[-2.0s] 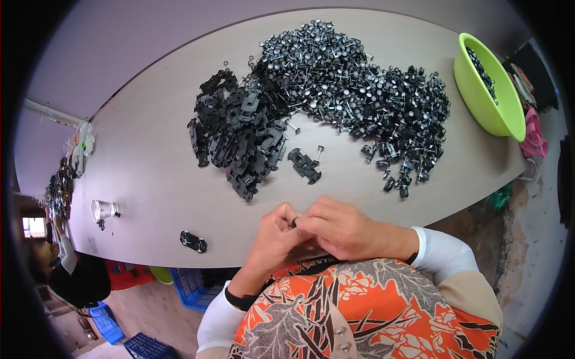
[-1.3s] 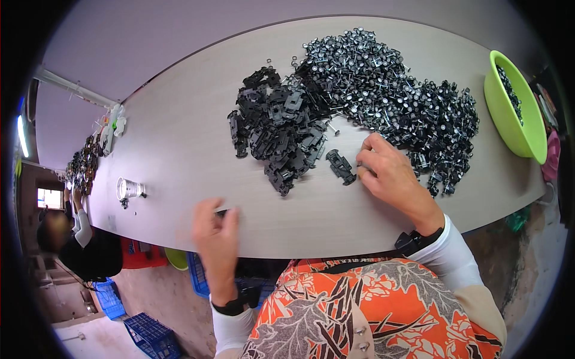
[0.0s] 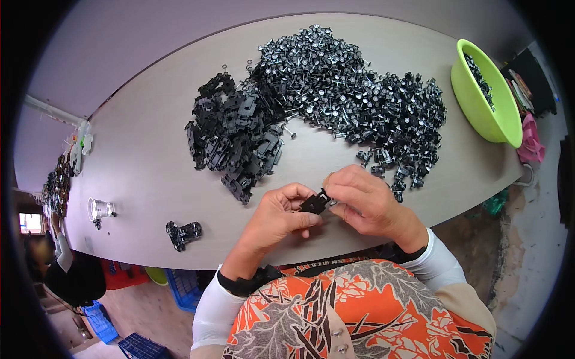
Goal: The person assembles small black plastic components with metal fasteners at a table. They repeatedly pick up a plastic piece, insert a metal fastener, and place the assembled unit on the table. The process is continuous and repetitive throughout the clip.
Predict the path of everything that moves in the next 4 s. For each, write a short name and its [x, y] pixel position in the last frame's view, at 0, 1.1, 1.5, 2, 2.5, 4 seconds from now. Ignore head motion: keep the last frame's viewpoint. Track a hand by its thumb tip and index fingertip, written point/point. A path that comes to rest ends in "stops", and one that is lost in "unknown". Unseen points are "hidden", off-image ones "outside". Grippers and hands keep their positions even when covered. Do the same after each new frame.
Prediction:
black plastic toy car chassis: [314, 204] [318, 211] [293, 211] [297, 211] [300, 218] [200, 234]
metal axle with two wheels: [327, 197] [325, 210] [301, 208] hidden hidden hidden
metal axle with two wheels: hidden [360, 156] [335, 185] [327, 195] [305, 217] hidden
left hand: [318, 214]/[319, 200] [314, 210]/[319, 206] [284, 208]/[291, 203] [279, 201]/[300, 201] [290, 215]/[301, 220] [236, 193]/[230, 184]
right hand: [335, 207]/[326, 191] [355, 167]/[356, 159] [353, 204]/[348, 203] [337, 199]/[331, 198] [314, 228]/[313, 224] [365, 186]/[362, 183]

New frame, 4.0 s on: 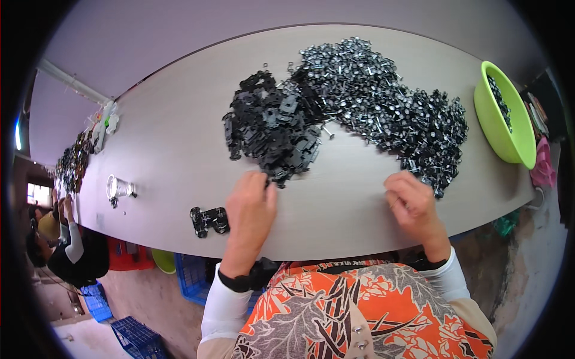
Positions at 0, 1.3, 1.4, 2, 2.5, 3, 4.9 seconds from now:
black plastic toy car chassis: [274, 178] [335, 208] [338, 207] [344, 209] [336, 202] [331, 205] [338, 214]
left hand: [269, 186]/[264, 177] [331, 199]/[335, 186] [337, 199]/[340, 185] [337, 213]/[341, 183] [338, 204]/[340, 185] [330, 210]/[329, 197] [327, 200]/[340, 211]
right hand: [392, 192]/[390, 188] [399, 177]/[396, 172] [392, 157]/[390, 155] [385, 157]/[382, 154] [372, 153]/[366, 148] [371, 192]/[364, 184] [355, 219]/[352, 217]

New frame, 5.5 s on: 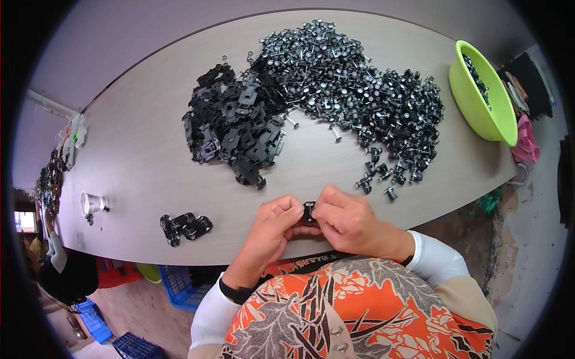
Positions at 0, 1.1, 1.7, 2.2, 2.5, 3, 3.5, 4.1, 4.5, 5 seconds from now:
black plastic toy car chassis: [308, 212] [191, 218] stops
black plastic toy car chassis: [250, 175] [245, 171] [260, 192] [286, 207] [302, 212] [316, 222] [311, 208] [293, 209] stops
metal axle with two wheels: [335, 134] [335, 134] [299, 158] [323, 191] [318, 203] [324, 219] [319, 206] [302, 208] hidden hidden
metal axle with two wheels: hidden hidden hidden hidden hidden hidden [355, 149] [332, 182] [312, 196] [317, 201]
left hand: [304, 207]/[300, 216] [246, 185]/[237, 170] [263, 196]/[255, 167] [284, 213]/[284, 208] [305, 211]/[303, 206] [315, 206]/[316, 211] [303, 199]/[307, 200] [294, 200]/[296, 196] [295, 204]/[297, 198] [272, 196]/[292, 200]
right hand: [321, 218]/[317, 216] [332, 164]/[325, 159] [304, 160]/[304, 159] [326, 201]/[321, 187] [328, 213]/[320, 199] [326, 229]/[321, 219] [354, 154]/[357, 146] [337, 188]/[338, 181] [335, 197]/[321, 187] [328, 199]/[319, 198]

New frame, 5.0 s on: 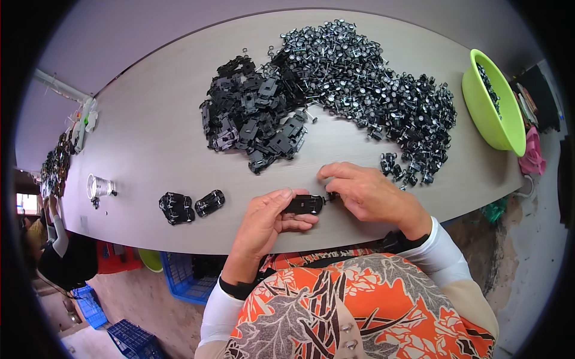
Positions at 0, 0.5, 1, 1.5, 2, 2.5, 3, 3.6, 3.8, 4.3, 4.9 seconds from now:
black plastic toy car chassis: [303, 205] [302, 206] [305, 207] [303, 208] [231, 214] [206, 200] stops
black plastic toy car chassis: hidden hidden hidden hidden hidden hidden hidden [269, 154] [270, 156] [258, 148] [311, 182]
black plastic toy car chassis: hidden hidden hidden hidden [291, 133] [291, 133] [307, 156] [309, 156] [308, 159] [298, 156] [284, 152]
black plastic toy car chassis: hidden hidden hidden hidden hidden hidden [282, 168] [292, 169] [291, 170] [304, 162] [304, 162]
metal axle with two wheels: [331, 196] [332, 192] [310, 207] hidden hidden hidden hidden hidden hidden hidden hidden
left hand: [287, 188]/[306, 193] [284, 191]/[305, 193] [293, 196]/[305, 205] [299, 207]/[297, 215] [234, 211]/[223, 216] [260, 172]/[251, 157] [262, 173]/[263, 160] [269, 167]/[259, 137] [273, 169]/[264, 151] [265, 154]/[257, 155] [302, 175]/[304, 158]
right hand: [341, 195]/[334, 193] [344, 194]/[340, 192] [320, 215]/[319, 213] [313, 221]/[308, 216] [378, 188]/[379, 186] [369, 152]/[370, 148] [351, 124]/[347, 121] [328, 140]/[323, 139] [336, 147]/[332, 144] [340, 156]/[337, 150] [332, 210]/[329, 200]

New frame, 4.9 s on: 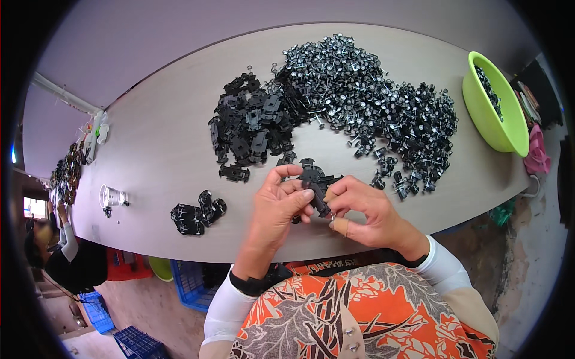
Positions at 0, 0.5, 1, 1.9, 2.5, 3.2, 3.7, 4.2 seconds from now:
black plastic toy car chassis: [314, 194] [328, 208] [330, 216] [334, 231] [333, 217] [336, 224] [286, 232] [202, 212]
metal axle with two wheels: [332, 214] [348, 224] [347, 215] [346, 230] hidden hidden hidden hidden
metal axle with two wheels: hidden hidden hidden [376, 181] [371, 192] [340, 223] [299, 232] hidden
left hand: [305, 188]/[308, 171] [322, 205]/[327, 198] [333, 218]/[330, 209] [334, 208]/[339, 222] [318, 199]/[334, 206] [330, 216]/[333, 228] [289, 233]/[275, 231] [217, 211]/[199, 200]
right hand: [334, 221]/[331, 211] [353, 228]/[353, 220] [352, 224]/[348, 213] [349, 240]/[352, 236] [379, 198]/[377, 194] [344, 235]/[345, 234] [355, 221]/[347, 214] [342, 198]/[330, 181]

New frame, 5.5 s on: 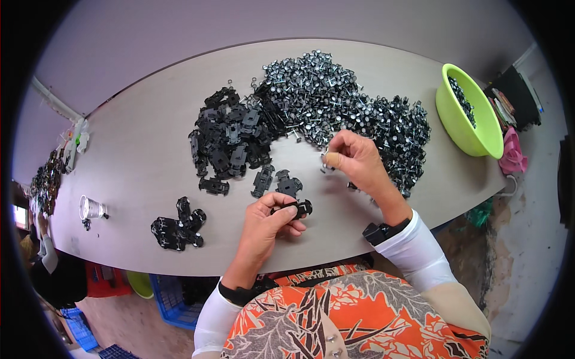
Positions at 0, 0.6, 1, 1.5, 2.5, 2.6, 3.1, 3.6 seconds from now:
black plastic toy car chassis: [295, 210] [291, 216] [290, 217] [293, 216] [253, 248] [261, 248] [298, 215] [322, 211]
metal axle with two wheels: [324, 162] [339, 198] [339, 198] [339, 198] [339, 198] [339, 198] [333, 201] [332, 212]
left hand: [292, 208]/[293, 202] [287, 213]/[289, 209] [284, 215]/[287, 209] [284, 208]/[288, 203] [243, 239]/[249, 233] [252, 236]/[256, 231] [293, 205]/[296, 204] [317, 198]/[322, 205]
right hand: [324, 160]/[331, 155] [337, 254]/[334, 244] [350, 238]/[348, 233] [340, 255]/[337, 243] [350, 252]/[342, 246] [355, 206]/[350, 198] [338, 211]/[334, 192] [335, 219]/[329, 205]

